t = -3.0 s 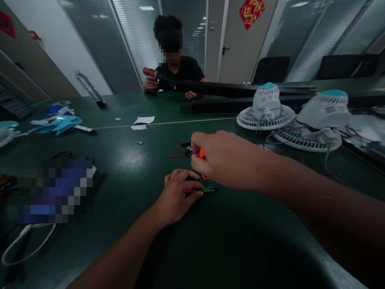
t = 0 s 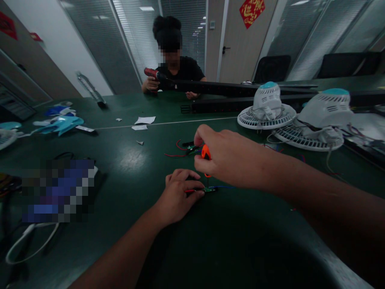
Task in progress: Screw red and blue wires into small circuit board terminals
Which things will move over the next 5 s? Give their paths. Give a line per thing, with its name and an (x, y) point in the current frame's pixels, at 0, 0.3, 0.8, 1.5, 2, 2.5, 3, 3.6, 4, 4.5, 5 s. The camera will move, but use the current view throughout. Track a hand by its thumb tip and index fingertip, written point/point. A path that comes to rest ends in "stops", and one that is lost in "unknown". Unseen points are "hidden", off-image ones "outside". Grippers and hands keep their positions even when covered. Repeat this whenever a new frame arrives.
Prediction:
right hand: (203, 159)/(201, 147) (203, 159)/(201, 147) (205, 160)/(201, 149) (203, 152)/(205, 156) (204, 155)/(201, 146) (204, 159)/(201, 146) (204, 160)/(203, 149) (202, 153)/(200, 153) (203, 156)/(200, 149) stops

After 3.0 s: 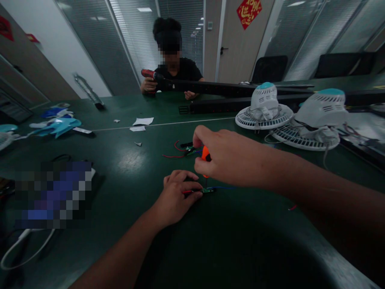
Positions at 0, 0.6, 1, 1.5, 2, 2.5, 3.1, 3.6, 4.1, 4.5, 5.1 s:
right hand: (202, 161)/(200, 150) (199, 155)/(198, 155) (200, 157)/(198, 150) (202, 159)/(199, 149) (201, 161)/(199, 149) (202, 162)/(199, 151) (195, 154)/(207, 159) (204, 159)/(202, 152) (205, 160)/(203, 151) (191, 151)/(203, 157) (205, 157)/(201, 152)

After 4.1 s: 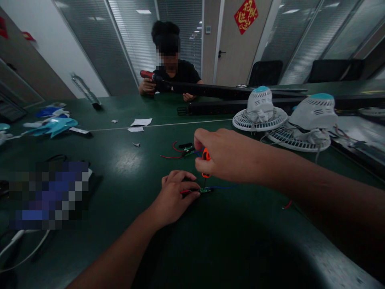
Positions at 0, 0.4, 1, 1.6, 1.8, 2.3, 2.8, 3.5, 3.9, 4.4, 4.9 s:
right hand: (202, 161)/(200, 151) (188, 151)/(201, 157) (202, 157)/(198, 153) (201, 160)/(196, 148) (201, 160)/(197, 149) (202, 160)/(197, 148) (202, 161)/(198, 148) (203, 162)/(197, 149) (190, 156)/(200, 157) (203, 160)/(195, 150) (203, 163)/(194, 147)

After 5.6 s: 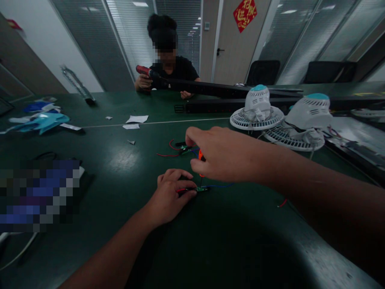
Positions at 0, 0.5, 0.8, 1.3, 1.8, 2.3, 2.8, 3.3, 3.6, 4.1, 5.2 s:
right hand: (197, 162)/(192, 147) (201, 156)/(195, 151) (199, 159)/(192, 145) (198, 161)/(189, 143) (197, 160)/(188, 142) (196, 155)/(196, 153) (197, 160)/(189, 145) (197, 162)/(187, 143) (190, 158)/(193, 150) (197, 157)/(189, 144) (195, 162)/(184, 141)

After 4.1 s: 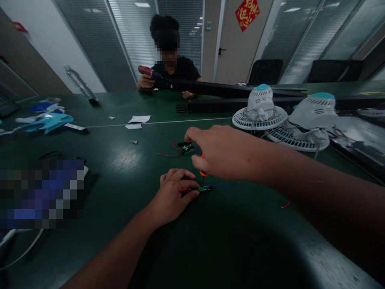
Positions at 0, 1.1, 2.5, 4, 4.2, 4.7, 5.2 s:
orange and black screwdriver: (204, 166) (202, 164) (203, 166) (215, 153) (219, 157) (234, 177) (234, 178)
small circuit board with red and blue wires: (204, 189) (204, 189) (204, 189) (189, 145) (188, 144) (192, 145) (191, 147)
left hand: (200, 192)/(204, 190) (200, 192)/(205, 190) (200, 192)/(204, 190) (198, 148)/(194, 145) (199, 148)/(195, 145) (199, 149)/(197, 145) (191, 151)/(199, 143)
right hand: (199, 157)/(191, 143) (198, 162)/(187, 141) (198, 163)/(187, 141) (218, 154)/(217, 150) (223, 157)/(222, 155) (244, 170)/(236, 183) (243, 171)/(237, 185)

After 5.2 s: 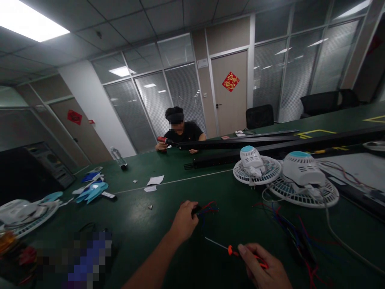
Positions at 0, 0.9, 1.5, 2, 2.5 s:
orange and black screwdriver: (237, 254) (236, 254) (240, 238) (311, 234) (307, 232)
left hand: (197, 215)/(204, 205) (198, 220)/(205, 214) (214, 235)/(216, 228) (235, 286)/(243, 283) outside
right hand: (243, 245)/(243, 262) (241, 246)/(241, 262) (247, 240)/(245, 235) (307, 240)/(302, 233) (312, 247)/(309, 237)

